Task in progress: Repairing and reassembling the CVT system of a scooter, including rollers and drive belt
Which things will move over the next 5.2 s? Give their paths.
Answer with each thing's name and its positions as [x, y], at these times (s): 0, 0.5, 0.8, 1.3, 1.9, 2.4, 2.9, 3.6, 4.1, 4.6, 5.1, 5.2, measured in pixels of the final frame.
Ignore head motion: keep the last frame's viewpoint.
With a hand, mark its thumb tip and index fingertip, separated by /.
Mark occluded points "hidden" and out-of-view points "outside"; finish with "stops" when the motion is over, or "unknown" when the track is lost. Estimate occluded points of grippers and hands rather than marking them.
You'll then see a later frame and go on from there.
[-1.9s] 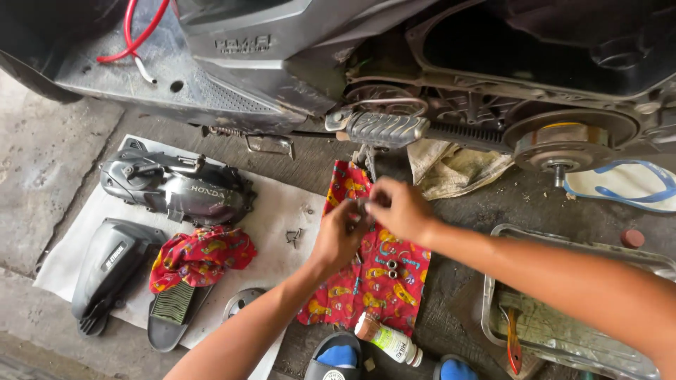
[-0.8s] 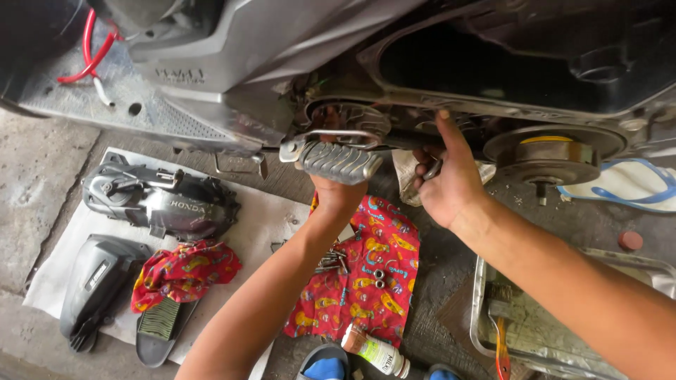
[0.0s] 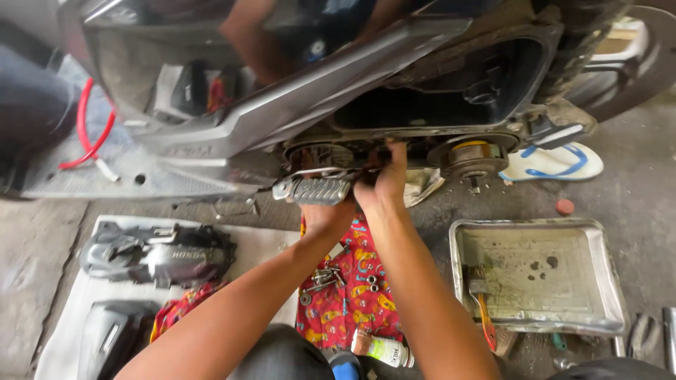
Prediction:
black toothed drive belt: [415, 160] [416, 169] [418, 168] [379, 171] [373, 164] [372, 167] [402, 168] [404, 171] [415, 166] [430, 163] [419, 163] [419, 163]
left hand: [353, 166]/[332, 159] [349, 171]/[333, 173] [356, 146]/[346, 154] [346, 143]/[348, 156] [346, 154]/[342, 160] [321, 161]/[327, 164] [301, 170]/[311, 175] [313, 177]/[309, 185] [318, 160]/[304, 158] [312, 166]/[300, 164] [305, 166]/[300, 166] [304, 166]/[300, 166]
right hand: [383, 127]/[379, 136] [377, 133]/[385, 144] [380, 149]/[384, 160] [390, 139]/[379, 153] [391, 144]/[384, 164] [393, 145]/[388, 168] [355, 153]/[357, 168] [364, 152]/[353, 173] [369, 146]/[359, 168] [370, 141]/[359, 166] [324, 184]/[325, 161] [319, 181]/[322, 166]

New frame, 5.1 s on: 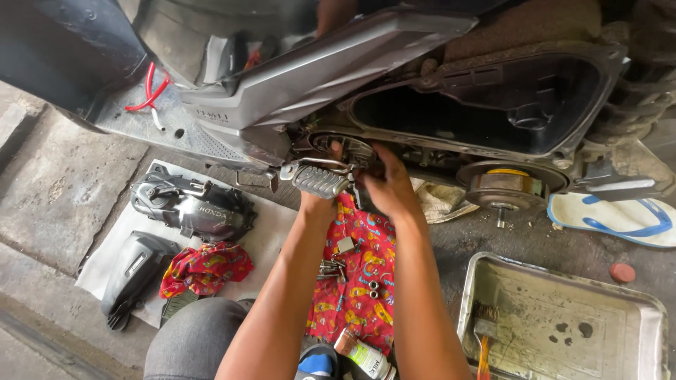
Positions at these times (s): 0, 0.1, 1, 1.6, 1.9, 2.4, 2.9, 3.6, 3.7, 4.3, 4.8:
finned metal drive pulley face: [342, 149] [342, 149] [345, 157] [348, 156] [348, 151] [347, 161] [370, 211] [362, 268] [361, 266] [373, 239] [376, 224]
black toothed drive belt: [428, 173] [428, 173] [428, 173] [428, 173] [428, 173] [428, 173] [428, 173] [401, 165] [402, 167] [405, 174] [402, 167]
left hand: [336, 151]/[333, 150] [335, 151]/[333, 151] [331, 160]/[328, 164] [344, 174]/[328, 162] [339, 164]/[329, 175] [334, 168]/[329, 174] [333, 154]/[330, 154] [319, 148]/[331, 139] [318, 150]/[331, 141] [302, 177]/[315, 168] [304, 166]/[317, 160]
right hand: [351, 173]/[359, 151] [347, 169]/[355, 155] [364, 171]/[374, 169] [365, 169]/[374, 162] [366, 170]/[371, 163] [359, 178]/[362, 165] [364, 217]/[375, 220] [367, 271]/[375, 264] [366, 270]/[375, 262] [382, 247]/[382, 230] [384, 228]/[387, 218]

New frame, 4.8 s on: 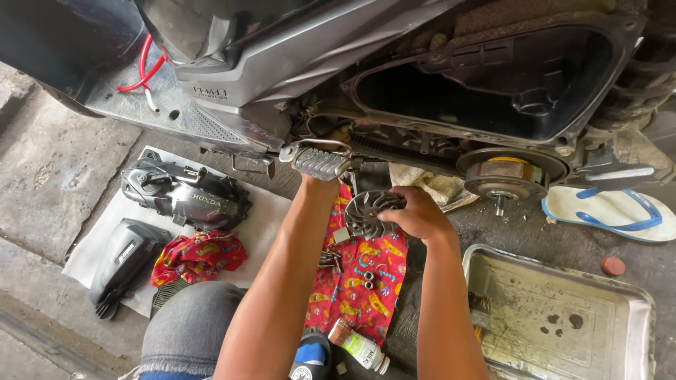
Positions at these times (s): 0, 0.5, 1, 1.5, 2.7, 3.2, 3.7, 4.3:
finned metal drive pulley face: [373, 214] [356, 159] [342, 144] [340, 145] [342, 148] [342, 142] stops
black toothed drive belt: [401, 155] [433, 161] [425, 162] stops
round clutch pulley assembly: [506, 175] [506, 175] [506, 175] [506, 175] [506, 175] [506, 175] [527, 200] [520, 187]
left hand: [301, 156]/[314, 151] [300, 155]/[311, 154] [317, 159]/[314, 150] [320, 156]/[311, 150] [327, 150]/[308, 154] [513, 200]/[469, 147] [512, 216]/[487, 159] [468, 156]/[460, 150]
right hand: [381, 219]/[384, 209] [352, 172]/[363, 159] [352, 160]/[357, 148] [354, 159]/[362, 146] [348, 161]/[369, 153] [499, 218]/[481, 218] [588, 200]/[575, 190] [594, 203]/[567, 184]

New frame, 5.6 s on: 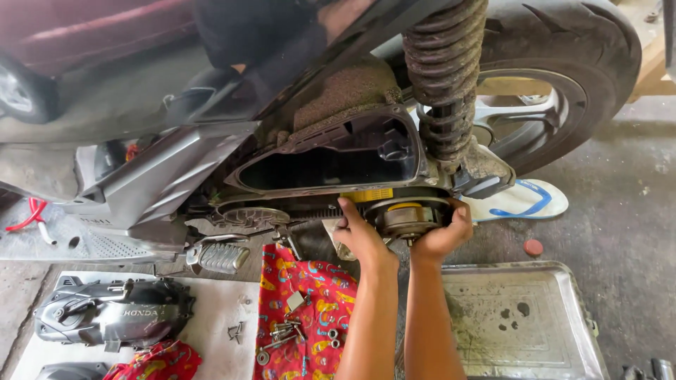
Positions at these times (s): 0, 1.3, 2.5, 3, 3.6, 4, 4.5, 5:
black toothed drive belt: [317, 213] [311, 207] [311, 206] [309, 210] [302, 208] [293, 208] [306, 208] [323, 208]
small metal nut and washer: hidden hidden hidden [327, 236] [322, 237] [320, 239] [327, 247] [296, 242]
left hand: [341, 193]/[348, 214] [335, 190]/[334, 204] [285, 197]/[299, 211] [242, 212]/[250, 214] [256, 218]/[245, 211] [249, 211]/[255, 202] [269, 214]/[254, 197] [237, 197]/[253, 198]
right hand: [460, 207]/[443, 203] [473, 208]/[457, 216] [322, 184]/[322, 193] [328, 185]/[330, 203] [325, 184]/[322, 203] [326, 185]/[321, 206] [338, 193]/[323, 211] [297, 249]/[296, 232]

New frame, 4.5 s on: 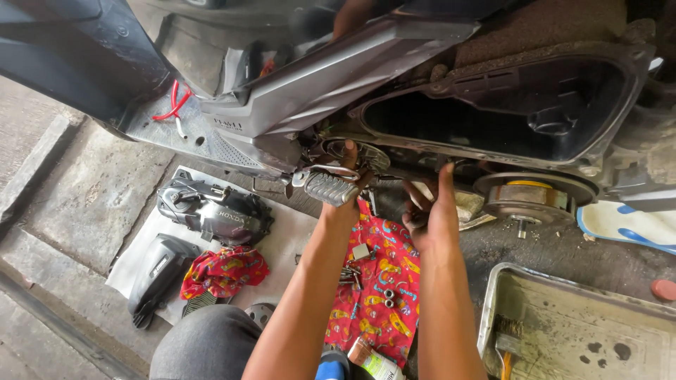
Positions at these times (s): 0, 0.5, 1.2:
black toothed drive belt: [412, 173] [430, 178] [430, 178]
small metal nut and washer: [416, 220] [383, 204] hidden
left hand: [365, 168]/[354, 147] [345, 142]/[356, 148] [350, 152]/[354, 152]
right hand: [449, 166]/[421, 181] [382, 211]/[385, 195] [361, 175]/[366, 172]

